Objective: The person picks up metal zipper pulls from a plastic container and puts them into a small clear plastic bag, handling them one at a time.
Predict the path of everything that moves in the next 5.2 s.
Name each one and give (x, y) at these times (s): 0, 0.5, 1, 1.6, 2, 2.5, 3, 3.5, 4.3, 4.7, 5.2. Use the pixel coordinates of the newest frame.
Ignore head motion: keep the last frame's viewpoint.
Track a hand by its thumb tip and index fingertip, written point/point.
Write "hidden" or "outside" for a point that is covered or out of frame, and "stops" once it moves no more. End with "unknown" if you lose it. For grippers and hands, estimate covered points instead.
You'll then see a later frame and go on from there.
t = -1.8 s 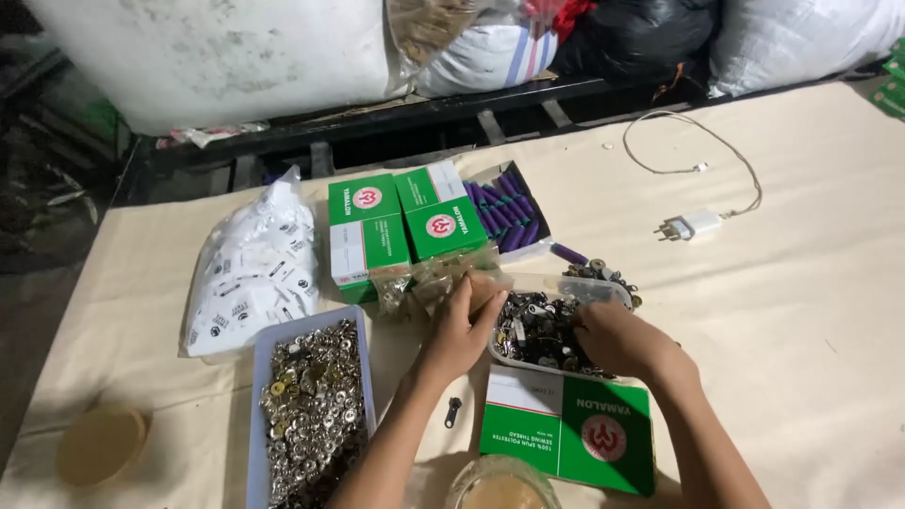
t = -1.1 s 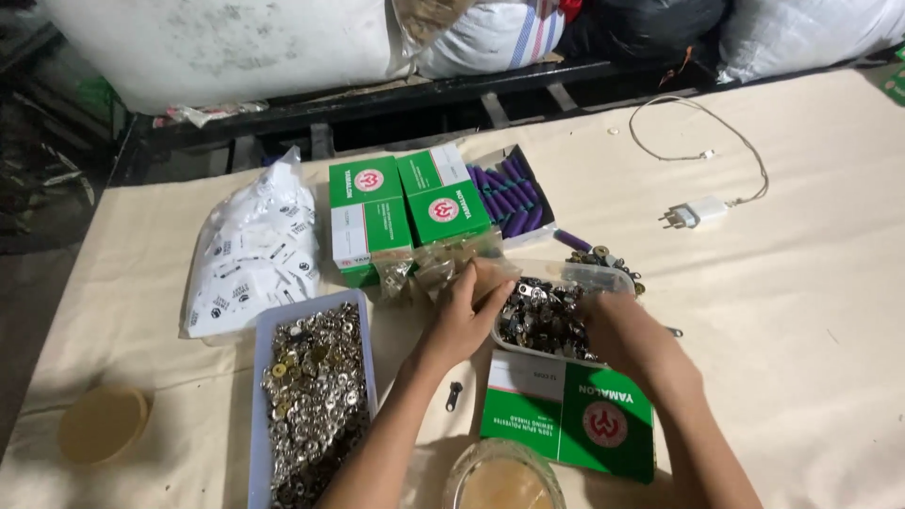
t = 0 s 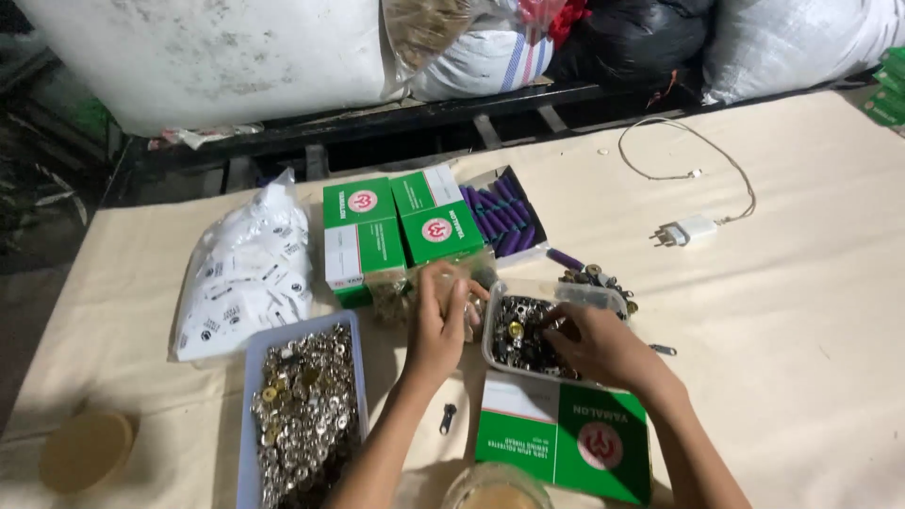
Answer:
small clear plastic bag: (452, 293) (480, 307) (491, 316) (483, 307) (493, 314) (475, 294) (453, 286) (457, 284) (469, 308) (469, 316) (475, 322)
left hand: (458, 283)/(456, 270) (507, 311)/(503, 283) (516, 330)/(512, 302) (506, 304)/(497, 288) (514, 316)/(504, 294) (499, 293)/(485, 282) (465, 277)/(452, 268) (473, 278)/(468, 269) (523, 339)/(483, 300) (497, 316)/(474, 295) (481, 369)/(483, 290)
right hand: (546, 334)/(541, 321) (526, 327)/(525, 313) (541, 307)/(531, 290) (525, 337)/(521, 331) (546, 303)/(539, 290) (551, 305)/(544, 301) (523, 361)/(551, 318) (549, 324)/(550, 312) (586, 313)/(588, 306) (563, 305)/(550, 303) (602, 290)/(542, 290)

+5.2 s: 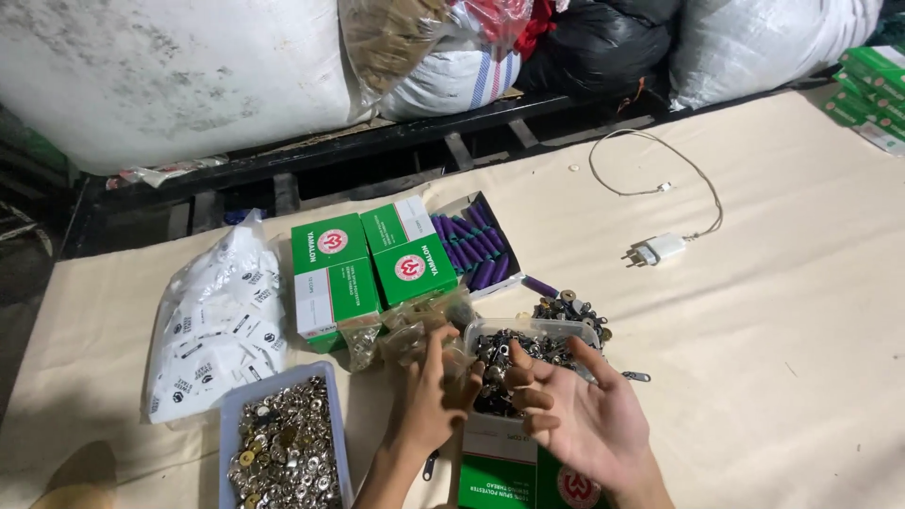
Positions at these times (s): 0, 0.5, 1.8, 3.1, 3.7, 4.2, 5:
small clear plastic bag: (452, 368) (456, 372) (462, 380) (466, 385) (468, 389) (467, 387) (464, 378)
left hand: (462, 413)/(458, 336) (475, 372)/(483, 362) (473, 390)/(463, 385) (475, 393)/(461, 389) (475, 391)/(462, 392) (475, 392)/(464, 387) (472, 365)/(467, 362)
right hand: (571, 342)/(512, 347) (556, 348)/(548, 351) (586, 408)/(598, 391) (543, 390)/(540, 376) (507, 408)/(519, 412) (508, 390)/(506, 397) (495, 386)/(488, 377)

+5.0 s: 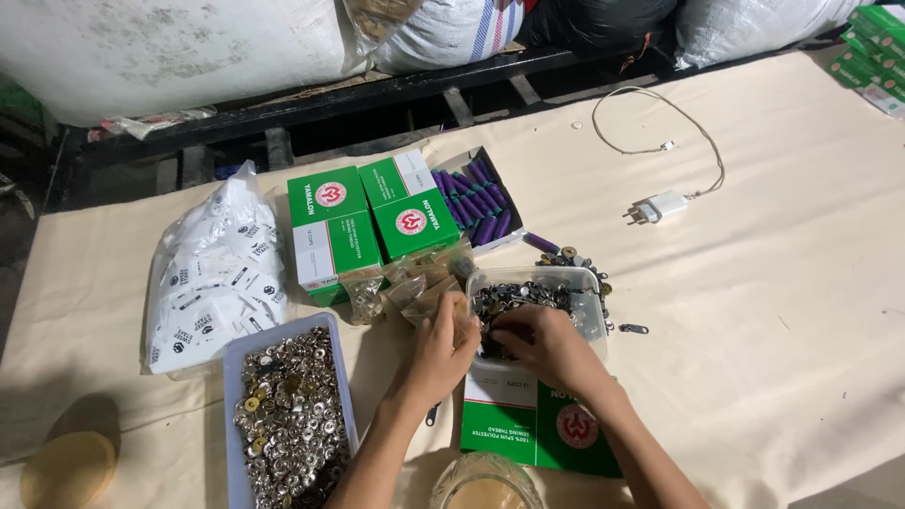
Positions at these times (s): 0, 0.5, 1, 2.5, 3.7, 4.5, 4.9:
small clear plastic bag: (465, 328) (470, 332) (471, 325) (449, 302) (470, 308) (457, 306) (460, 307)
left hand: (473, 315)/(468, 313) (491, 328)/(483, 307) (491, 319)/(498, 314) (462, 304)/(450, 276) (490, 307)/(481, 278) (470, 304)/(473, 280) (471, 303)/(474, 277)
right hand: (496, 335)/(489, 327) (516, 309)/(502, 301) (513, 318)/(506, 309) (526, 310)/(524, 297) (517, 337)/(521, 304) (523, 293)/(526, 294) (519, 312)/(514, 298)

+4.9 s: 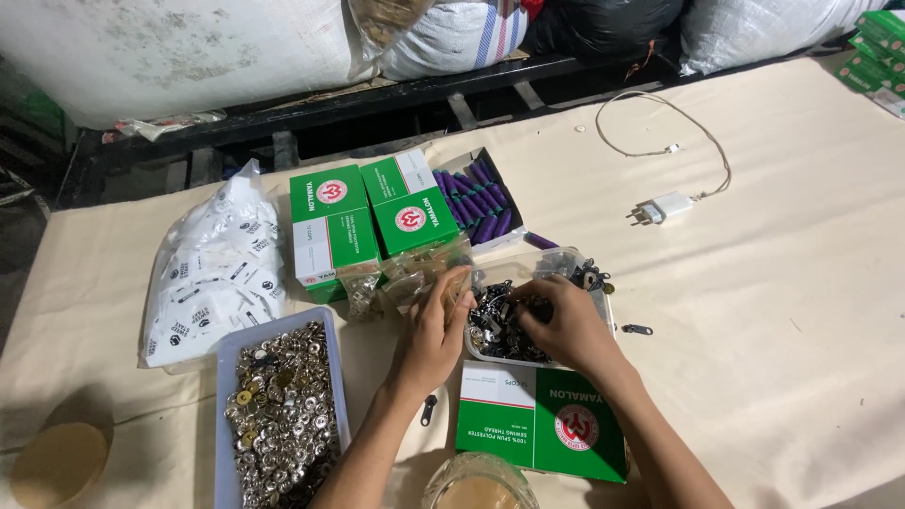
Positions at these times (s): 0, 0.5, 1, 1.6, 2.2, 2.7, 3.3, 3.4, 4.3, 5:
small clear plastic bag: (455, 298) (458, 299) (458, 298) (460, 298) (461, 297) (464, 304) (473, 313) (477, 316) (433, 291) (451, 307)
dark metal zipper pull: hidden hidden hidden hidden hidden (515, 286) (509, 298) (505, 304) hidden hidden
left hand: (466, 293)/(470, 268) (469, 295)/(472, 269) (469, 295)/(472, 269) (471, 297)/(471, 273) (479, 298)/(474, 271) (488, 301)/(480, 273) (498, 320)/(484, 290) (495, 320)/(485, 294) (441, 282)/(449, 283) (483, 307)/(459, 296)
right hand: (517, 307)/(512, 293) (513, 322)/(512, 304) (515, 302)/(515, 298) (526, 301)/(514, 293) (514, 326)/(505, 309) (518, 295)/(520, 288) (513, 313)/(511, 291) (511, 316)/(505, 297) (526, 298)/(523, 283) (506, 334)/(522, 284)

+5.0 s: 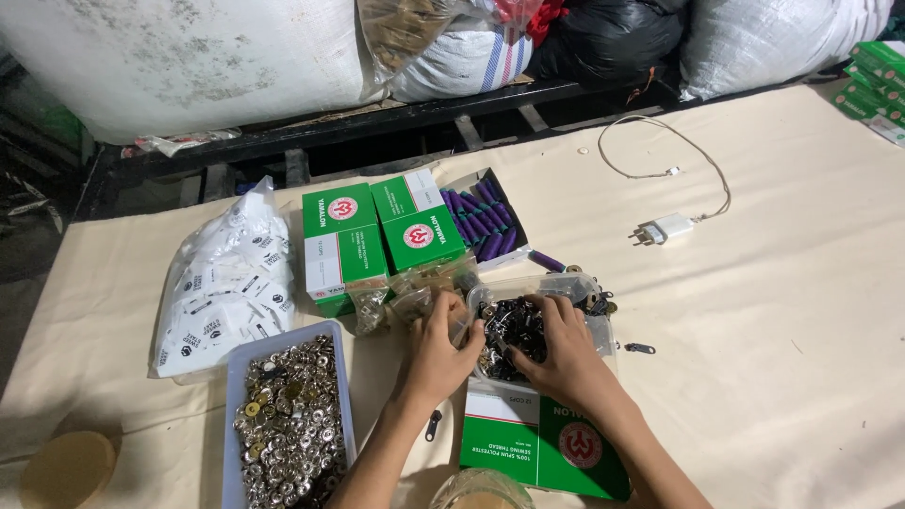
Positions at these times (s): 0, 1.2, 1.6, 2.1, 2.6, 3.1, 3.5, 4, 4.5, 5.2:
small clear plastic bag: (457, 322) (465, 332) (465, 331) (466, 331) (468, 330) (468, 329) (463, 327) (467, 337) (473, 353) (476, 364)
left hand: (488, 323)/(465, 312) (473, 333)/(477, 305) (471, 331)/(474, 306) (474, 336)/(476, 309) (476, 339)/(481, 304) (474, 331)/(479, 299) (487, 322)/(475, 289) (476, 351)/(487, 315) (473, 356)/(506, 323) (482, 364)/(497, 357)
right hand: (511, 350)/(527, 301) (505, 347)/(505, 302) (502, 374)/(495, 334) (525, 336)/(516, 316) (506, 369)/(511, 306) (510, 345)/(504, 312) (511, 350)/(496, 332) (511, 352)/(509, 331) (514, 354)/(521, 351) (506, 363)/(524, 310)

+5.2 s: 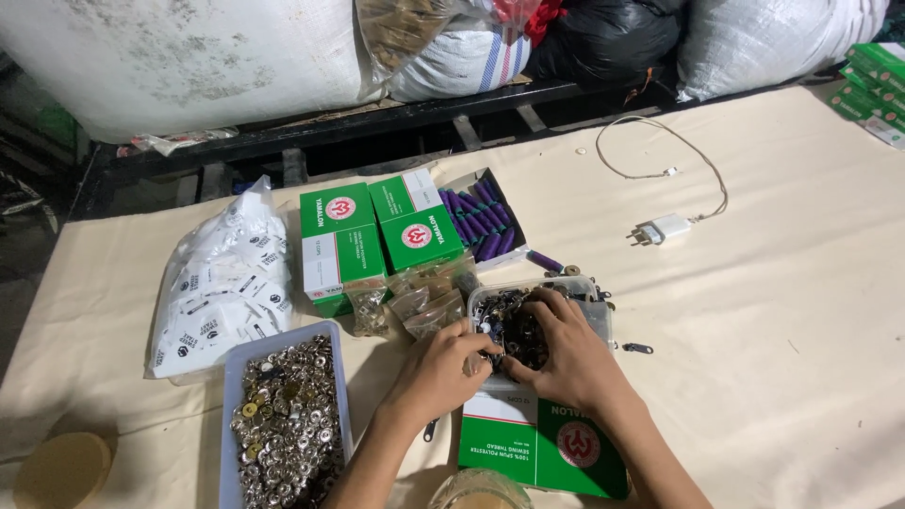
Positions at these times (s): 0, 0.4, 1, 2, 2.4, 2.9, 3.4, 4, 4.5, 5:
small clear plastic bag: (474, 363) (474, 365) (475, 365) (473, 363) (462, 334) (455, 324) (449, 319) (448, 321) (438, 308) (448, 313)
left hand: (480, 363)/(495, 356) (481, 367)/(500, 353) (484, 373)/(504, 315) (479, 367)/(495, 339) (481, 338)/(477, 308) (489, 325)/(463, 292) (471, 309)/(467, 300) (476, 314)/(461, 300) (449, 322)/(434, 281) (474, 316)/(452, 282)
right hand: (504, 362)/(522, 310) (507, 375)/(518, 318) (529, 328)/(525, 306) (528, 308)/(524, 309) (561, 312)/(526, 291) (548, 315)/(518, 292) (511, 334)/(516, 347) (515, 310)/(514, 324) (514, 313)/(525, 349) (523, 305)/(520, 298)

